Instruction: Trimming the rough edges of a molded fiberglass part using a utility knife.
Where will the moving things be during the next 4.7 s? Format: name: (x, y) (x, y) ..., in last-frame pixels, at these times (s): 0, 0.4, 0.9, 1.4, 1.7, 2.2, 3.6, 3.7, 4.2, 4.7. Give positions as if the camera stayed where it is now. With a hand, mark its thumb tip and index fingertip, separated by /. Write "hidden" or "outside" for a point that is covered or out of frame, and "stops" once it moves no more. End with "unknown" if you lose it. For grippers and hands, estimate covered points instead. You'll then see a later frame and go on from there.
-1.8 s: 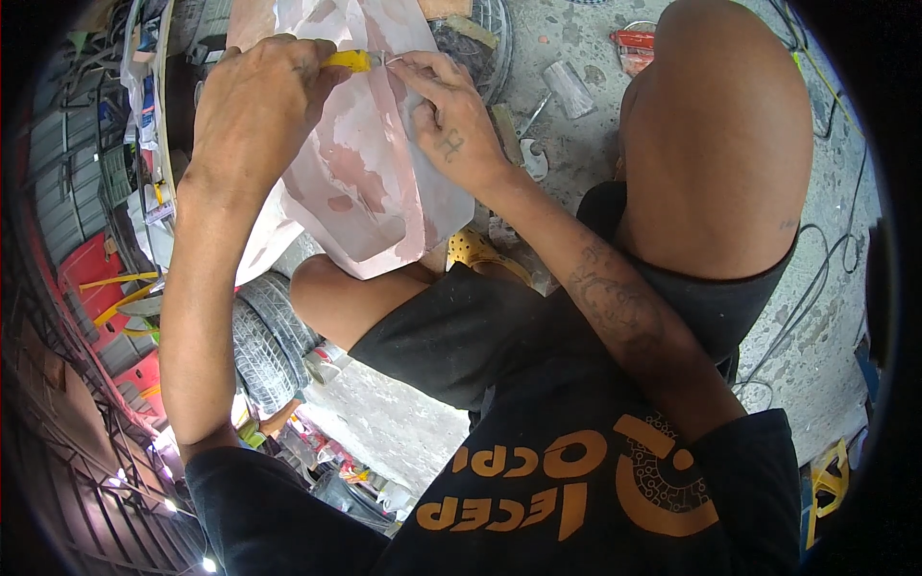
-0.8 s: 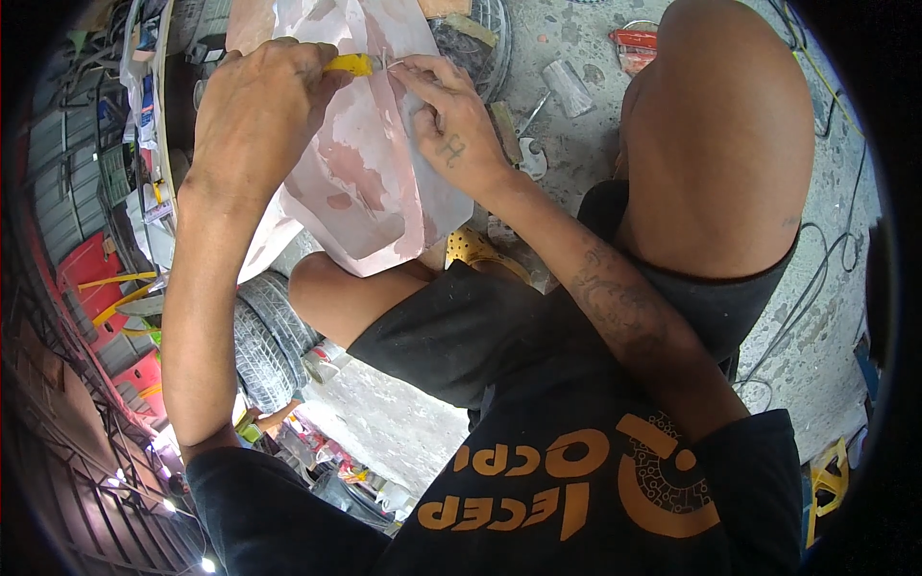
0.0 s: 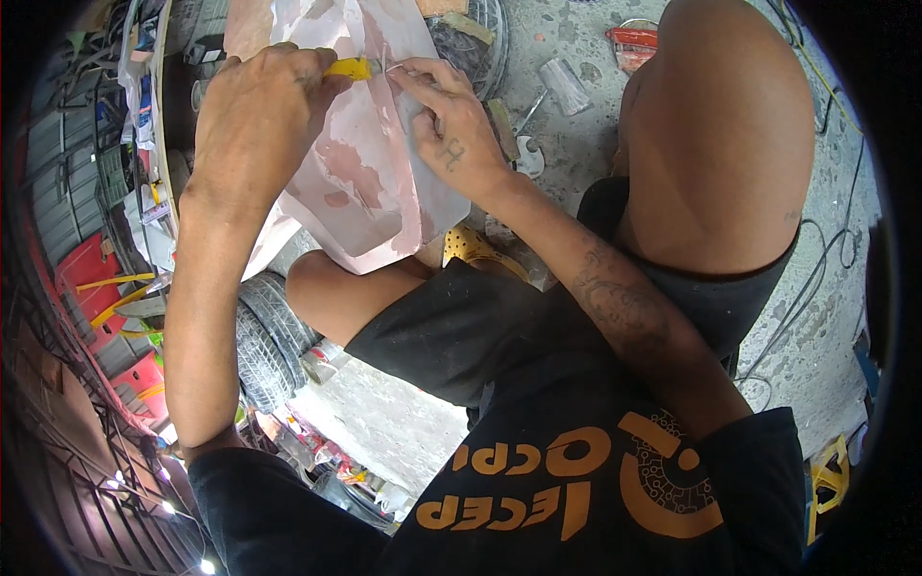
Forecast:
yellow utility knife: (344, 68) (345, 72) (347, 76) (349, 83) (350, 87) (353, 95) (366, 125) (366, 125) (371, 135) (360, 101)
left hand: (341, 79)/(328, 58) (339, 84)/(329, 62) (342, 90)/(332, 68) (341, 96)/(331, 73) (344, 100)/(332, 77) (345, 110)/(337, 85) (359, 141)/(343, 120) (361, 142)/(346, 121) (364, 153)/(351, 128) (352, 113)/(338, 93)
right hand: (425, 116)/(393, 77) (426, 117)/(392, 80) (429, 122)/(393, 84) (433, 127)/(394, 85) (435, 131)/(397, 89) (437, 138)/(398, 98) (452, 160)/(409, 120) (452, 160)/(408, 120) (448, 174)/(412, 130) (444, 149)/(403, 102)

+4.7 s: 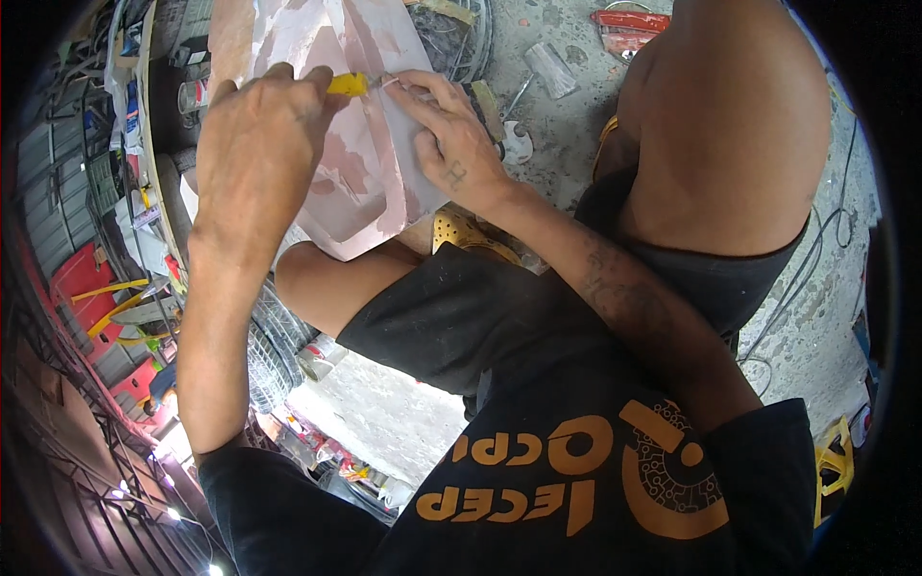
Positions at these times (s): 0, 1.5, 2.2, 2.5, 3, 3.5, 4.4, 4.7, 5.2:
yellow utility knife: (343, 85) (354, 98) (333, 44) (336, 57) (331, 43) (333, 60) (347, 94) (353, 105) (327, 35)
left hand: (335, 97)/(321, 79) (344, 113)/(330, 94) (327, 54)/(318, 35) (327, 69)/(319, 48) (322, 56)/(315, 35) (326, 73)/(316, 52) (338, 112)/(323, 89) (343, 120)/(332, 100) (319, 47)/(309, 32)
right hand: (430, 132)/(387, 86) (441, 143)/(397, 95) (420, 97)/(376, 49) (420, 106)/(377, 56) (410, 94)/(375, 46) (421, 107)/(375, 60) (433, 137)/(390, 90) (435, 150)/(395, 99) (420, 94)/(371, 39)

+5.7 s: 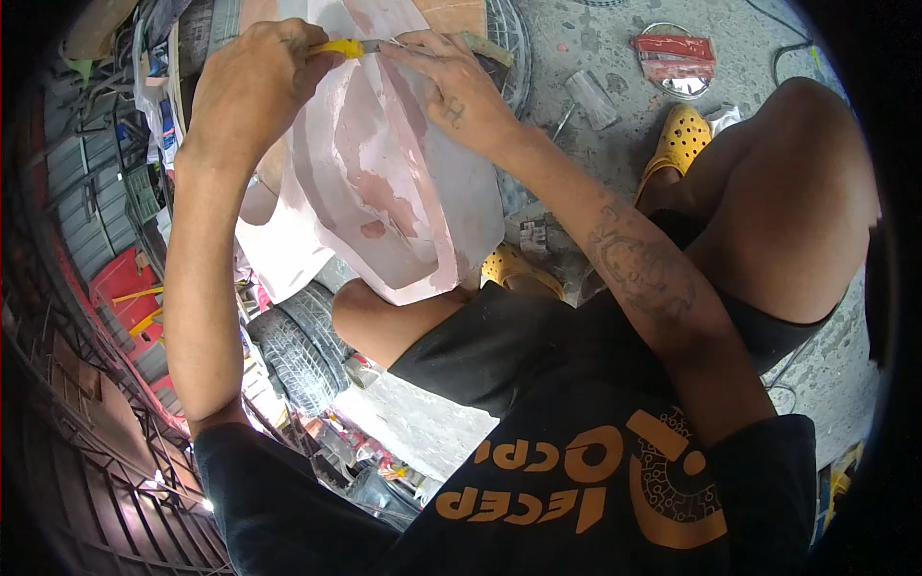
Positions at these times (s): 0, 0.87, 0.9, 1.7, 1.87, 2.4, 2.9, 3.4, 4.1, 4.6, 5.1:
yellow utility knife: (336, 48) (352, 75) (348, 71) (349, 84) (352, 84) (355, 90) (363, 102) (331, 45) (354, 89) (375, 159) (294, 161)
left hand: (334, 54)/(318, 42) (346, 88)/(333, 67) (344, 86)/(332, 65) (347, 99)/(335, 76) (348, 100)/(336, 77) (352, 100)/(335, 87) (360, 116)/(346, 92) (328, 48)/(314, 36) (351, 101)/(338, 81) (367, 179)/(352, 156) (297, 187)/(289, 174)
right hand: (439, 87)/(379, 45) (449, 113)/(395, 70) (448, 110)/(394, 67) (452, 119)/(396, 77) (454, 121)/(397, 76) (456, 122)/(400, 79) (460, 135)/(410, 92) (433, 84)/(378, 44) (454, 124)/(398, 81) (466, 122)/(430, 116) (385, 16)/outside

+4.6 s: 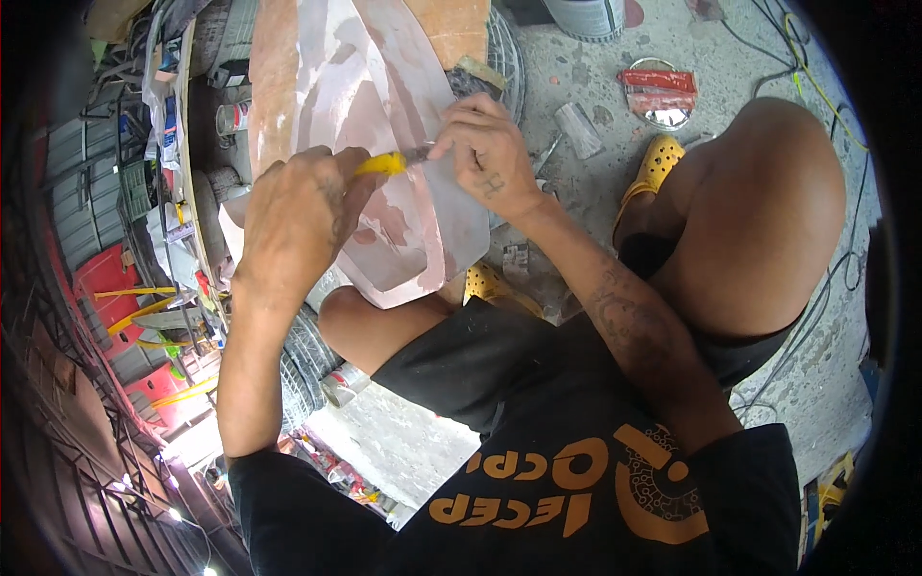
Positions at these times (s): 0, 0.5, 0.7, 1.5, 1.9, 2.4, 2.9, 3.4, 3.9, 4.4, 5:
yellow utility knife: (380, 164) (303, 161) (338, 101) (376, 76) (368, 74) (367, 67) (365, 65) stops
left hand: (372, 181)/(360, 160) (303, 185)/(296, 173) (346, 112)/(330, 104) (366, 101)/(369, 79) (369, 98)/(367, 73) (359, 87)/(364, 61) (358, 82)/(362, 56) (358, 76)/(362, 51) (355, 73)/(358, 50) (360, 79)/(362, 58) (358, 72)/(359, 47)
right hand: (464, 141)/(432, 132) (401, 38)/(408, 21) (434, 22)/(447, 10) (409, 31)/(414, 36) (412, 29)/(416, 33) (424, 44)/(414, 25) (413, 41)/(413, 21) (404, 36)/(414, 13) (400, 26)/(407, 11) (411, 34)/(411, 17) (405, 24)/(399, 13)

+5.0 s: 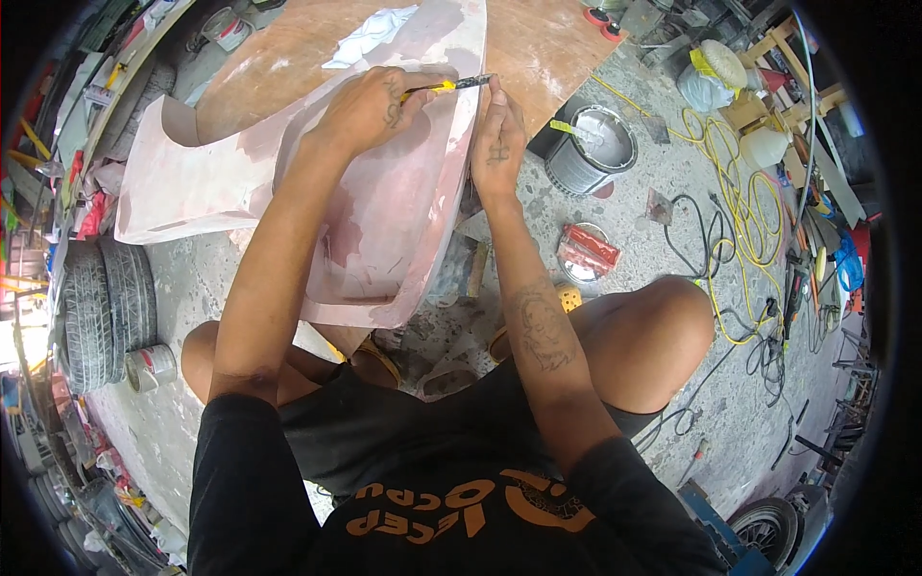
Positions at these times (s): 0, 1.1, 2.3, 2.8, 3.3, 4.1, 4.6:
yellow utility knife: (442, 86) (450, 86) (442, 94) (443, 88) (446, 73) (351, 153) (416, 101)
left hand: (427, 90)/(446, 74) (438, 97)/(439, 83) (424, 101)/(445, 84) (428, 94)/(446, 77) (437, 83)/(444, 72) (334, 168)/(348, 164) (416, 89)/(412, 80)
right hand: (501, 95)/(494, 79) (500, 78)/(486, 65) (497, 113)/(493, 96) (497, 96)/(493, 82) (492, 69)/(489, 60) (495, 89)/(485, 77) (497, 51)/(452, 34)

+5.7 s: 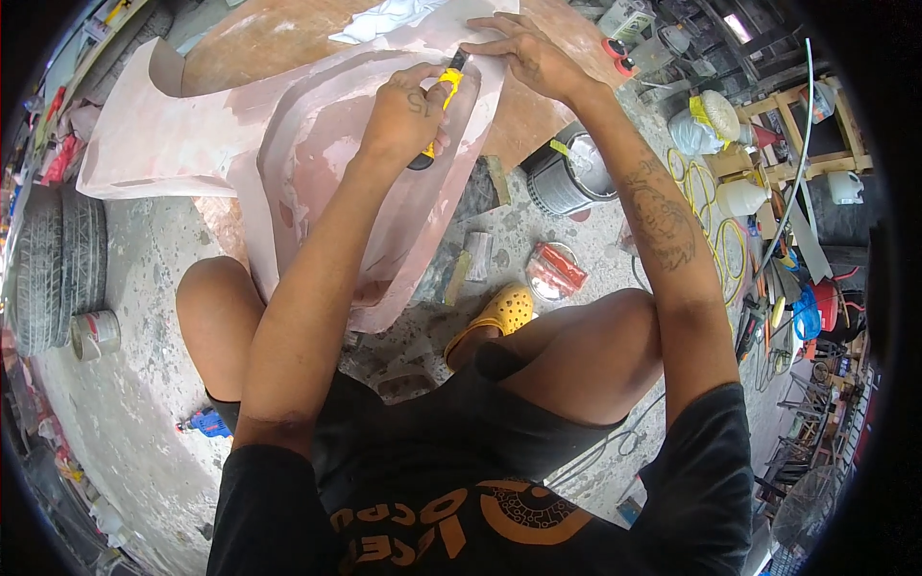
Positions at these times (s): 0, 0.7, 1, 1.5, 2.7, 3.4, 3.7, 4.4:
right hand: (520, 59)/(462, 46) (512, 62)/(462, 42) (524, 55)/(468, 46) (520, 70)/(469, 53) (522, 58)/(474, 41) (525, 64)/(477, 49) (528, 65)/(480, 52) (530, 71)/(484, 55)

